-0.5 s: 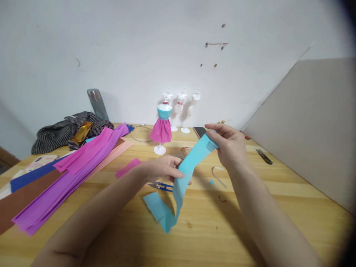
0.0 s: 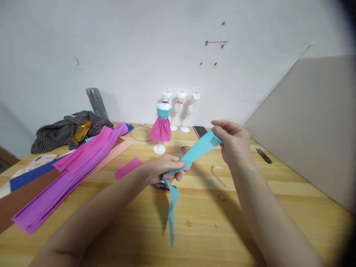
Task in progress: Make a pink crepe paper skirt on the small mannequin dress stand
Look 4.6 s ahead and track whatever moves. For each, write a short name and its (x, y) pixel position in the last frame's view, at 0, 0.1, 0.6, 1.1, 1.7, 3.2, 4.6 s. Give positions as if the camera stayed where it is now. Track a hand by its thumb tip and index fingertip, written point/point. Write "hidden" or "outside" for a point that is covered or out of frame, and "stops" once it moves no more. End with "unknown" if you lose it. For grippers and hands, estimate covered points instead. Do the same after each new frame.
light blue crepe paper strip: (179, 169) (174, 172) (179, 179) (183, 180) (168, 177) (159, 168) (160, 183)
small pink crepe paper piece: (128, 168) (128, 168) (133, 181) (116, 164) stops
left hand: (190, 163)/(185, 172) (190, 162)/(187, 174) (146, 170)/(142, 165) (170, 154)/(168, 151) (186, 147)/(180, 154) (175, 155)/(173, 155) (152, 138)/(151, 141)
right hand: (212, 127)/(212, 124) (212, 127)/(213, 124) (206, 130)/(206, 128) (192, 140)/(191, 137) (188, 144)/(185, 139) (191, 139)/(194, 145) (177, 162)/(182, 168)

